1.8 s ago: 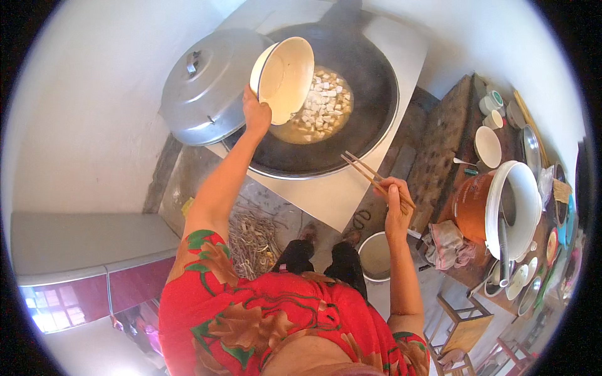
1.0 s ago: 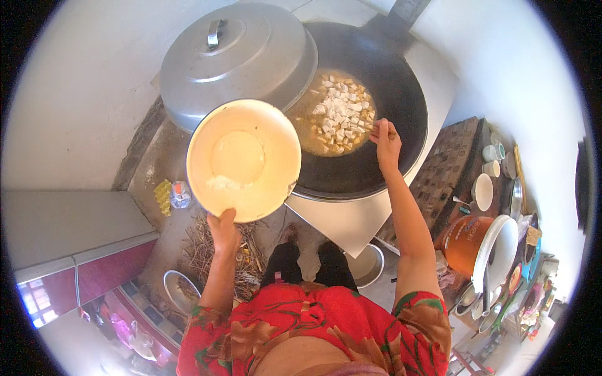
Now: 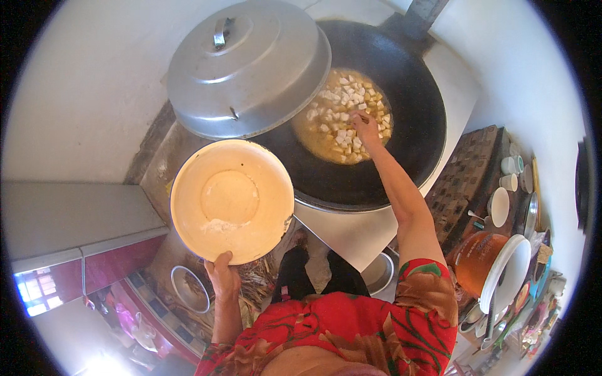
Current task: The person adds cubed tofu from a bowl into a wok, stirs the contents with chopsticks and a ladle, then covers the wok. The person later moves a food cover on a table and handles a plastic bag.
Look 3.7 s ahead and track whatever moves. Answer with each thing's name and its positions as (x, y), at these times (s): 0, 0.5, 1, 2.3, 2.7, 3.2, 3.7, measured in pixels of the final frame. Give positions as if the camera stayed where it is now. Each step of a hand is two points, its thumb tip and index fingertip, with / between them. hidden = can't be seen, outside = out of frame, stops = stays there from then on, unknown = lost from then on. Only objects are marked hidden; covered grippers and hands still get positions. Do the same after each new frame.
pair of wooden chopsticks: (357, 116) (374, 121) (387, 102) (374, 118) (352, 121) (390, 113) (370, 90)
right hand: (354, 116)/(351, 116) (377, 122)/(377, 121) (387, 99)/(386, 99) (375, 112)/(371, 112) (349, 119)/(347, 118) (391, 112)/(390, 111) (366, 87)/(365, 86)

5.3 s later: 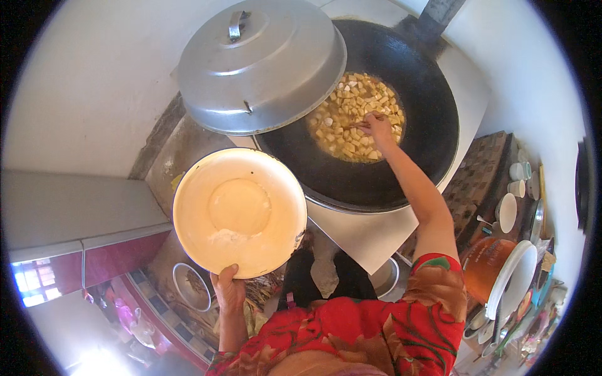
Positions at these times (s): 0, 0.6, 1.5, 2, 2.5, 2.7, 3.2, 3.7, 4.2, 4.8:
cream enamel bowl with blue rim: (240, 212) (242, 209) (243, 214) (243, 211) (243, 211) (240, 212) (238, 186) (259, 158) (290, 161) (310, 165)
pair of wooden chopsticks: (367, 121) (382, 126) (417, 111) (382, 112) (369, 105) (377, 88) (372, 116) (389, 154) (433, 186) (415, 206)
left hand: (235, 267)/(224, 246) (235, 265)/(224, 243) (239, 270)/(226, 249) (238, 267)/(225, 246) (238, 267)/(226, 247) (237, 267)/(225, 248) (236, 246)/(226, 228) (252, 221)/(243, 201) (275, 222)/(267, 201) (290, 223)/(286, 202)
right hand: (368, 111)/(365, 114) (391, 120)/(388, 122) (419, 109)/(415, 110) (385, 108)/(381, 108) (364, 104)/(362, 103) (371, 87)/(370, 84) (374, 110)/(370, 110) (395, 152)/(390, 153) (445, 189)/(438, 185) (460, 229)/(444, 221)

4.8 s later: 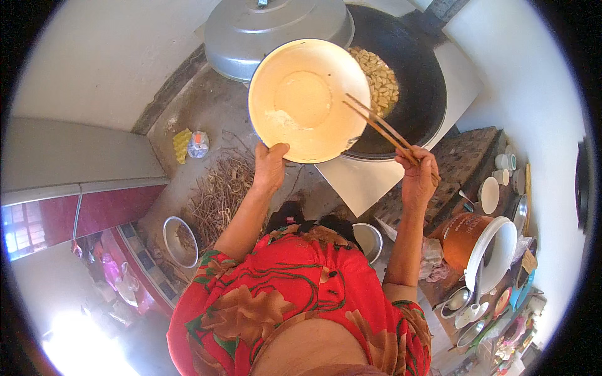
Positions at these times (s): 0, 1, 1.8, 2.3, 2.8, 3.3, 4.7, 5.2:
cream enamel bowl with blue rim: (309, 101) (329, 100) (314, 90) (317, 82) (356, 63) (380, 72) (341, 60) (333, 61)
pair of wooden chopsticks: (390, 136) (354, 147) (351, 144) (343, 144) (391, 135) (412, 158) (354, 111) (365, 113)
left hand: (286, 145)/(285, 131) (302, 147)/(300, 129) (292, 137)/(288, 119) (294, 133)/(288, 109) (322, 94)/(314, 64) (338, 87)/(348, 60) (305, 90)/(298, 60) (299, 97)/(292, 71)
right hand: (429, 158)/(415, 152) (381, 157)/(370, 159) (379, 155)/(365, 155) (373, 158)/(363, 154) (408, 151)/(399, 144) (428, 180)/(421, 172) (381, 126)/(372, 126) (381, 123)/(372, 124)

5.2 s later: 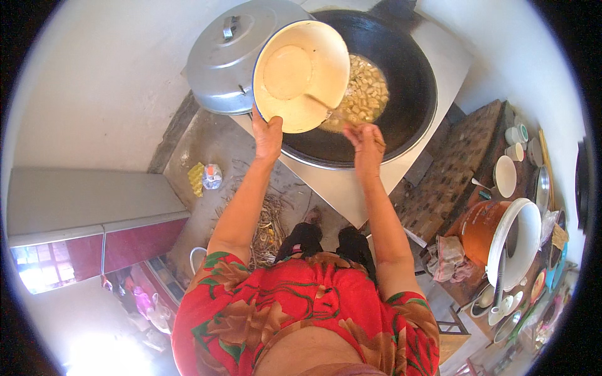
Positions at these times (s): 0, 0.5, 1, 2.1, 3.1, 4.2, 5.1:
cream enamel bowl with blue rim: (301, 76) (291, 79) (295, 84) (300, 85) (293, 84) (289, 95) (302, 72)
pair of wooden chopsticks: (344, 120) (335, 128) (308, 123) (353, 100) (310, 132) (317, 100) (328, 115)
left hand: (277, 119)/(265, 96) (274, 123)/(267, 105) (276, 129)/(273, 113) (275, 130)/(265, 107) (269, 131)/(252, 103) (267, 138)/(258, 114) (268, 117)/(254, 86)
right hand: (364, 127)/(355, 130) (358, 129)/(347, 133) (343, 131)/(332, 135) (375, 111)/(366, 115) (341, 135)/(328, 137) (343, 109)/(333, 110) (350, 127)/(338, 126)

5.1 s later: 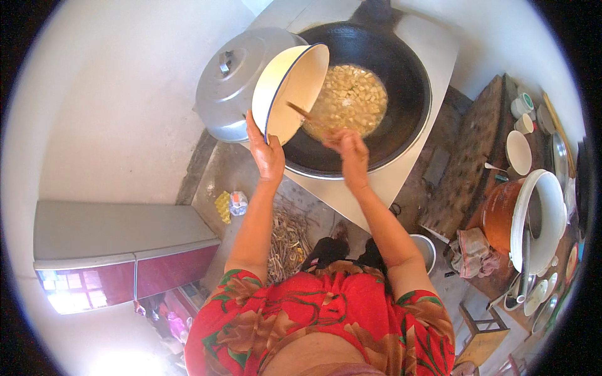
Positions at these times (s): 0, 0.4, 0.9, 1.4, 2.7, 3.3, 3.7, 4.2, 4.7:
cream enamel bowl with blue rim: (291, 92) (295, 90) (280, 95) (280, 102) (278, 107) (275, 105) (268, 106) (260, 102) (270, 105)
pair of wooden chopsticks: (323, 127) (310, 146) (335, 137) (314, 107) (318, 144) (319, 144) (327, 145) (290, 173) (321, 146)
left hand: (269, 138)/(250, 112) (273, 135)/(255, 107) (260, 137)/(242, 114) (260, 144)/(242, 122) (264, 151)/(248, 129) (263, 151)/(254, 137) (250, 144)/(248, 137) (246, 145)/(237, 138) (254, 140)/(232, 131)
right hand: (345, 135)/(335, 136) (321, 150)/(314, 148) (339, 147)/(333, 145) (326, 119)/(322, 119) (331, 152)/(325, 151) (337, 150)/(326, 150) (346, 152)/(335, 151) (320, 175)/(308, 171) (326, 161)/(319, 158)

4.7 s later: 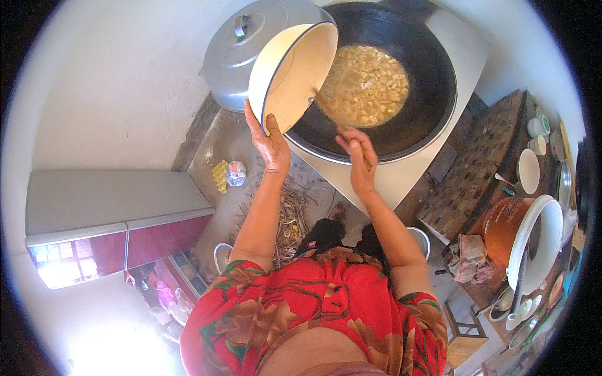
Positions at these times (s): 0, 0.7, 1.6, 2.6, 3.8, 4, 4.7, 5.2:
cream enamel bowl with blue rim: (293, 77) (290, 74) (286, 80) (309, 68) (320, 69) (309, 73) (331, 118) (393, 151)
pair of wooden chopsticks: (342, 129) (306, 136) (327, 131) (366, 106) (345, 122) (351, 133) (390, 171) hidden
left hand: (270, 114)/(246, 102) (267, 110)/(245, 99) (258, 111)/(249, 102) (275, 111)/(259, 83) (286, 109)/(270, 83) (279, 113)/(261, 91) (314, 164)/(321, 152) (360, 179)/(367, 166)
right hand: (346, 146)/(339, 141) (326, 148)/(319, 139) (349, 139)/(339, 134) (385, 115)/(375, 112) (360, 139)/(353, 140) (361, 142)/(353, 142) (389, 160)/(379, 151) (388, 217)/(390, 194)

